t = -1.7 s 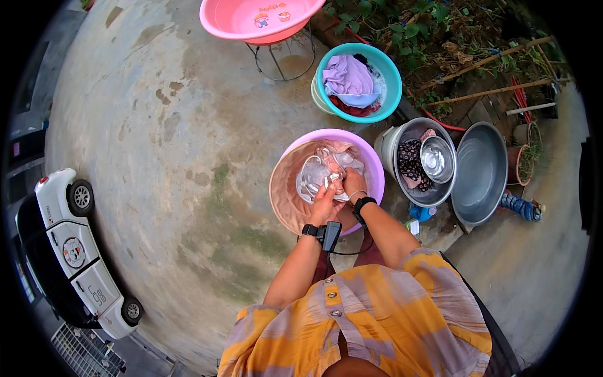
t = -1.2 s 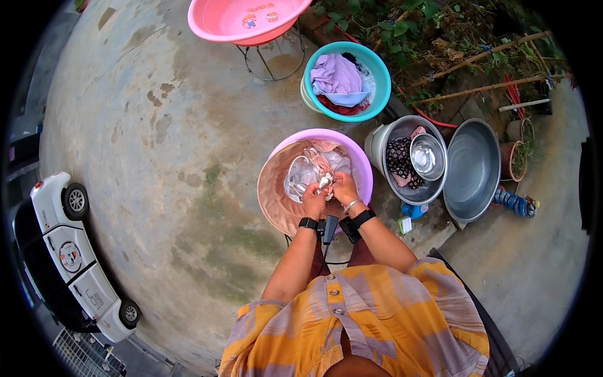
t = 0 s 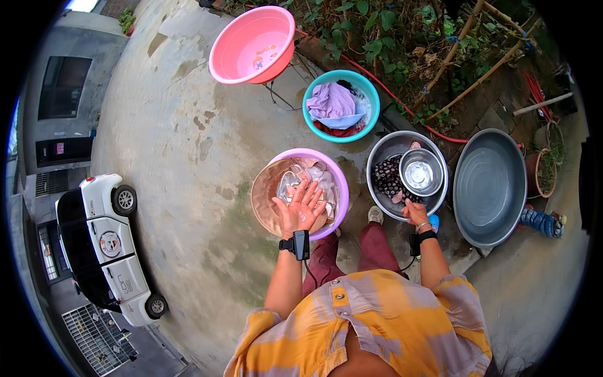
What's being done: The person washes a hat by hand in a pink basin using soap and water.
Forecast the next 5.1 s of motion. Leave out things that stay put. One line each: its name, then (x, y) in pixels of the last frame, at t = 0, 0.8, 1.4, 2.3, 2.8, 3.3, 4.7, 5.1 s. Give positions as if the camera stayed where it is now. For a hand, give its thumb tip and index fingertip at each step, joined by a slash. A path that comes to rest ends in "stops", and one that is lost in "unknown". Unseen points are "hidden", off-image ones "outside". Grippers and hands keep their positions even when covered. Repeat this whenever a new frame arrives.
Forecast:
left hand: (271, 198)/(304, 183) (208, 277)/(212, 280) (157, 285)/(167, 294) (135, 306)/(143, 319) outside outside (166, 320)/(184, 310) (196, 275)/(214, 270)
right hand: (406, 199)/(403, 209) (345, 297)/(346, 294) (258, 342)/(252, 337) (216, 370)/(207, 365) outside/(185, 372) outside/(185, 373) outside outside

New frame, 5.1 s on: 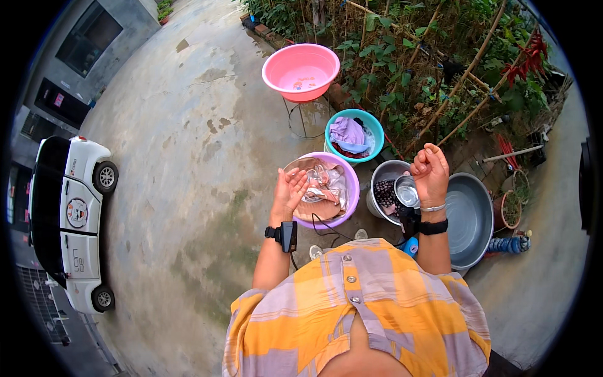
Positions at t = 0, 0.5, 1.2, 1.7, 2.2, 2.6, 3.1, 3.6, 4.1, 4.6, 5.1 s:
tan wide-brimmed sun hat with patterned band: (312, 190) (312, 190) (308, 186) (308, 183) stops
left hand: (280, 169)/(299, 168) (304, 180)/(307, 182) (314, 169)/(310, 169) (309, 159)/(311, 162) (308, 161)/(313, 164) (310, 159)/(306, 156) (306, 163)/(306, 163) (304, 152)/(311, 153) (302, 158)/(298, 161) (306, 161)/(313, 162) (304, 164)/(311, 163)
right hand: (429, 151)/(427, 145) (381, 180)/(381, 176) (324, 169)/(324, 171) (315, 156)/(320, 150) (308, 156)/(310, 161) (318, 155)/(317, 147) (306, 158)/(310, 159) (316, 156)/(316, 157) (311, 153)/(311, 154) (307, 157)/(311, 159) (306, 160)/(309, 162)

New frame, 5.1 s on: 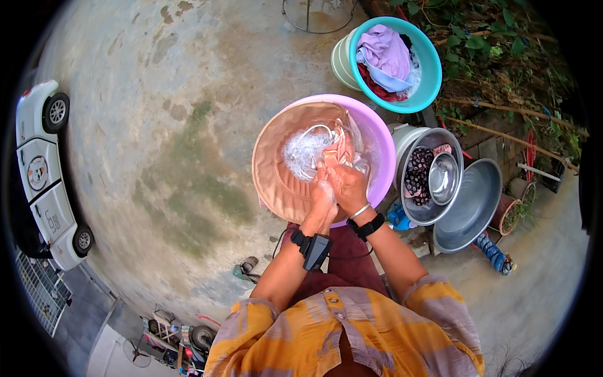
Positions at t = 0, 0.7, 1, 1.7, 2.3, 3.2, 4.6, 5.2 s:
left hand: (319, 166)/(332, 163) (325, 161)/(343, 161) (314, 162)/(346, 159) (313, 157)/(328, 158) (332, 163)/(340, 166) (328, 165)/(342, 174) (326, 168)/(336, 157) (339, 177)/(349, 169)
right hand: (327, 175)/(332, 180) (340, 163)/(346, 170) (365, 154)/(370, 152) (317, 170)/(325, 172) (324, 168)/(326, 165) (335, 149)/(346, 155) (322, 192)/(333, 196) (337, 173)/(339, 150)

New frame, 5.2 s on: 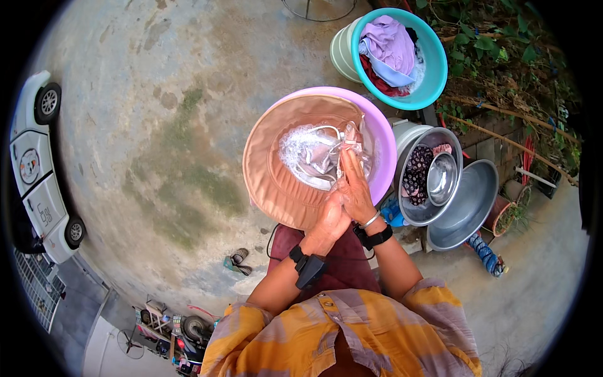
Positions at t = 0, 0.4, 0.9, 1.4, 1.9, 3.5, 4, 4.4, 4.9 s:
tan wide-brimmed sun hat with patterned band: (303, 160) (307, 159) (307, 161) (309, 161) (304, 161) (307, 167) (309, 167) (314, 168) (314, 170)
left hand: (339, 184)/(350, 174) (342, 179)/(353, 171) (336, 186)/(353, 177) (314, 188)/(314, 178) (332, 186)/(334, 173) (307, 178)/(304, 167) (308, 184)/(304, 170) (317, 188)/(319, 164) (255, 182)/(248, 172)
right hand: (337, 182)/(340, 156) (337, 185)/(343, 158) (345, 174)/(346, 153) (353, 171)/(357, 159) (329, 182)/(334, 173) (351, 160)/(347, 164) (340, 202)/(339, 176) (341, 174)/(343, 172) (328, 184)/(329, 178)

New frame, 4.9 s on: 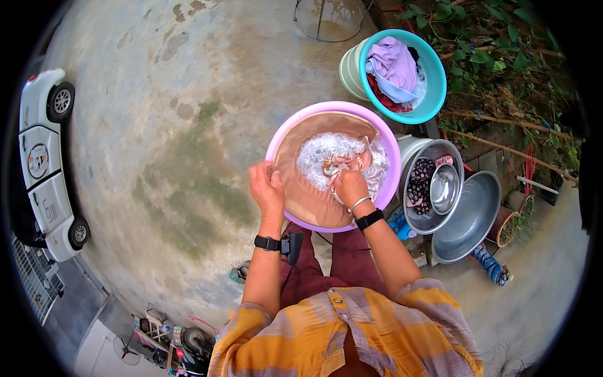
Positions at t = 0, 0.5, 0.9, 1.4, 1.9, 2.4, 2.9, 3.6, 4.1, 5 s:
tan wide-brimmed sun hat with patterned band: (327, 168) (330, 168) (327, 163) (328, 164) (324, 168) (334, 166) (336, 160) (335, 160) (360, 157) (351, 166)
left hand: (275, 176)/(270, 165) (290, 179)/(291, 179) (290, 165)/(303, 168) (287, 156)/(306, 160) (278, 161)/(300, 160) (295, 159)/(313, 161) (307, 169)/(307, 169) (295, 153)/(291, 143) (316, 196)/(319, 180) (309, 173)/(313, 164)
right hand: (338, 181)/(339, 177) (327, 194)/(330, 171) (290, 171)/(290, 162) (294, 164)/(295, 159) (290, 182)/(292, 170) (313, 196)/(314, 179) (338, 176)/(346, 164) (328, 182)/(329, 175) (337, 118)/(344, 111) (317, 184)/(323, 167)

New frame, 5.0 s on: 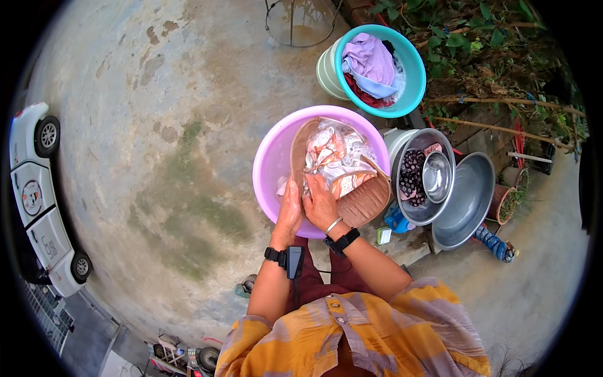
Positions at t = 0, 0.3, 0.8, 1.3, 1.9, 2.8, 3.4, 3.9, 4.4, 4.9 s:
tan wide-brimmed sun hat with patterned band: (338, 171) (331, 169) (331, 162) (334, 161) (334, 161) (335, 167) (335, 171) (334, 186) (328, 181) (325, 175)
left hand: (297, 185)/(300, 174) (282, 169)/(288, 163) (287, 179)/(305, 175) (299, 183)/(306, 181) (288, 188)/(299, 181) (295, 194)/(294, 182) (295, 200)/(292, 186) (314, 219)/(304, 193) (287, 197)/(285, 186) (302, 205)/(290, 189)
right hand: (306, 194)/(311, 176) (352, 193)/(350, 180) (309, 202)/(307, 185) (320, 207)/(316, 186) (355, 220)/(357, 210) (381, 176)/(370, 175) (371, 200)/(375, 194) (374, 194)/(386, 192) (370, 184)/(384, 175) (366, 174)/(382, 166)

